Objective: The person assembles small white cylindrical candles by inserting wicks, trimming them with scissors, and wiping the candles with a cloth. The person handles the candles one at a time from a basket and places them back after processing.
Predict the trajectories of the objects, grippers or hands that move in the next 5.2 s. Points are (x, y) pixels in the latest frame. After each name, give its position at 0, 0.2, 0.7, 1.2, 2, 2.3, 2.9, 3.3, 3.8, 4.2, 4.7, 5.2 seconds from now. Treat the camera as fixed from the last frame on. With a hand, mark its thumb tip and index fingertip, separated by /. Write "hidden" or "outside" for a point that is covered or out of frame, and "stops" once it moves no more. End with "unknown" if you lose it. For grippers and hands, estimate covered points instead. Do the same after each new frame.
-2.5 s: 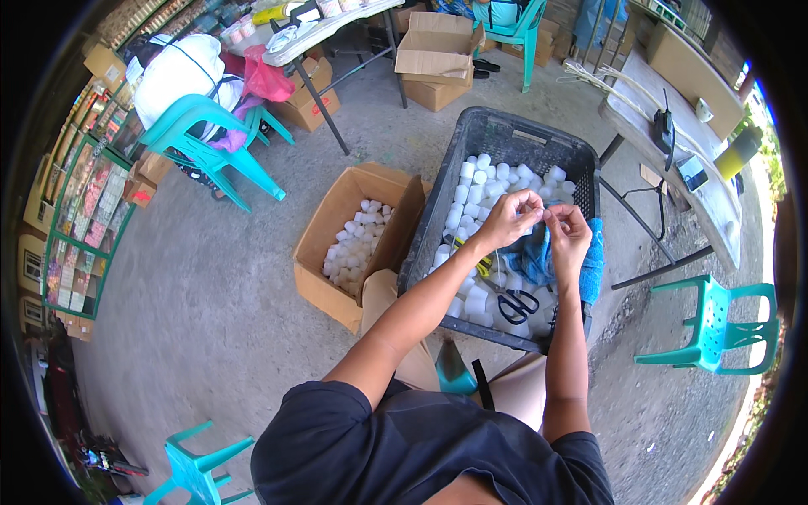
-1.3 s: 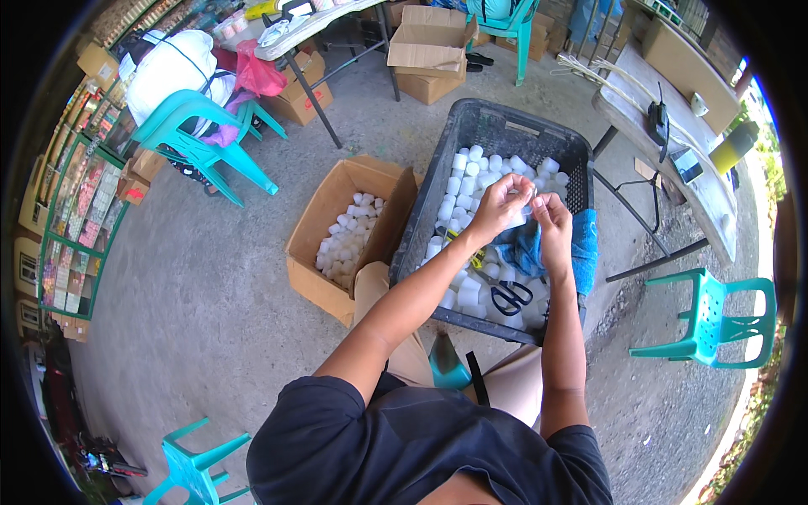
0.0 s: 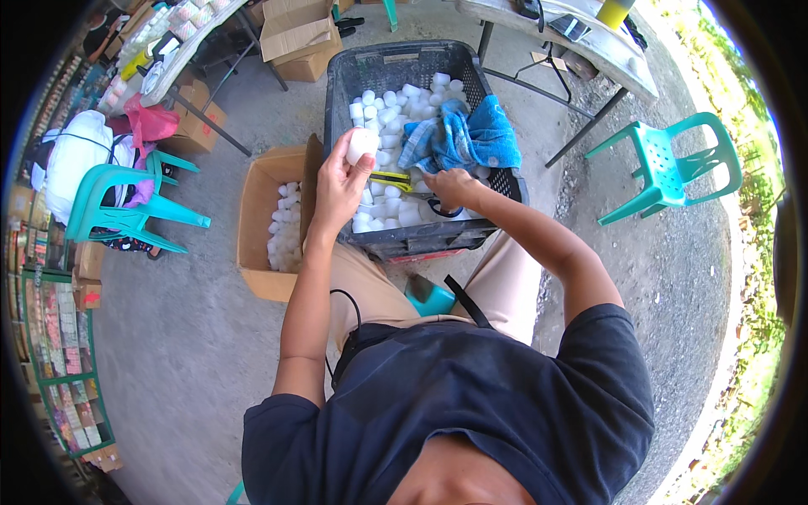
small white cylindrical candle: (362, 145) (347, 154) (390, 175) (396, 175) (351, 151) (311, 160) hidden hidden hidden hidden hidden hidden
blue-handled scissors: (433, 199) (444, 172) (517, 119) (524, 128) (415, 207) (415, 167) (440, 197) stops
blue towel: (462, 139) (462, 139) (462, 139) (462, 139) (462, 139) (462, 139) (468, 144) (447, 111) (468, 109) (467, 101) (476, 101) (463, 99)
small white cylindrical candle: hidden hidden hidden hidden hidden hidden hidden hidden (405, 108) (406, 104) (421, 90) (416, 95)
white wick string: (363, 196) (352, 202) hidden hidden (373, 173) (370, 211) (324, 163) (335, 149) (358, 145) hidden hidden hidden
left hand: (372, 153)/(364, 135) (356, 161)/(351, 142) (378, 172)/(399, 171) (388, 175)/(403, 165) (339, 159)/(371, 147) (294, 164)/(321, 169) (298, 134)/(303, 133) (386, 137)/(385, 124) (402, 107)/(399, 104) (427, 100)/(413, 97) (431, 97)/(418, 87) (404, 103)/(413, 101)
right hand: (439, 209)/(435, 184) (441, 179)/(426, 161) (488, 134)/(489, 82) (498, 148)/(495, 95) (408, 207)/(398, 211) (399, 172)/(409, 168) (451, 121)/(469, 119) (464, 95)/(460, 89) (450, 93)/(436, 98) (447, 86)/(440, 81) (442, 88)/(439, 78) (418, 118)/(418, 97)

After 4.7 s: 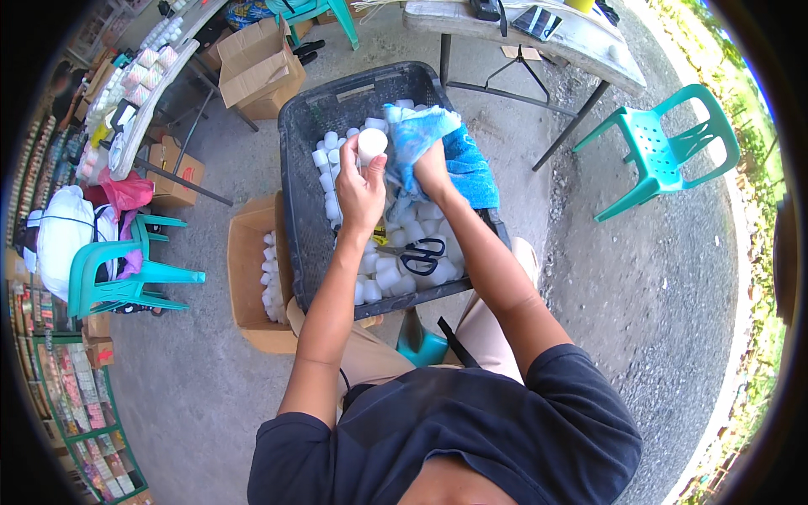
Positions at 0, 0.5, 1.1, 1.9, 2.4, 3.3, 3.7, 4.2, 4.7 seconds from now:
blue towel: (432, 151) (410, 164) (410, 170) (447, 182) stops
small white cylindrical candle: (371, 143) (367, 149) (361, 156) (306, 174) (313, 164) (342, 163) (341, 151) (365, 161) (369, 168)
white wick string: hidden hidden hidden (342, 181) (353, 167) (367, 165) (377, 152) (371, 203) (370, 211)
left hand: (382, 150)/(367, 138) (356, 158)/(366, 153) (342, 148)/(372, 147) (288, 170)/(317, 164) (291, 155)/(322, 153) (337, 157)/(344, 150) (339, 148)/(327, 142) (375, 163)/(367, 140) (384, 177)/(370, 152)
right hand: (396, 130)/(392, 118) (374, 175)/(370, 149) (378, 161)/(370, 144) (349, 192)/(347, 170) (366, 172)/(363, 167) (370, 171)/(371, 163) (375, 158)/(376, 150) (390, 150)/(376, 137) (391, 153)/(391, 148)

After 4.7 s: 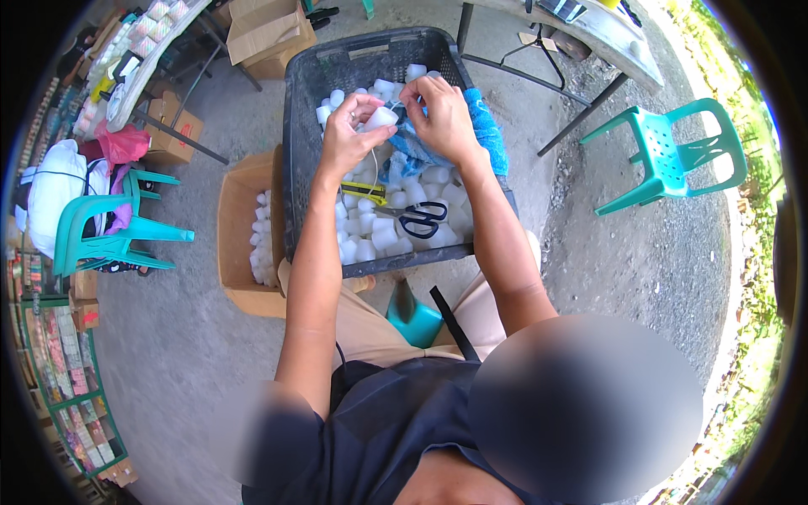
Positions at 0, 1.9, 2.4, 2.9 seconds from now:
small white cylindrical candle: (380, 120) (369, 118) (372, 123) (361, 121)
left hand: (395, 130)/(383, 104) (383, 102)/(382, 103) stops
right hand: (405, 107)/(406, 101) (389, 102)/(390, 98) (390, 101)/(388, 103) (388, 100)/(386, 106)

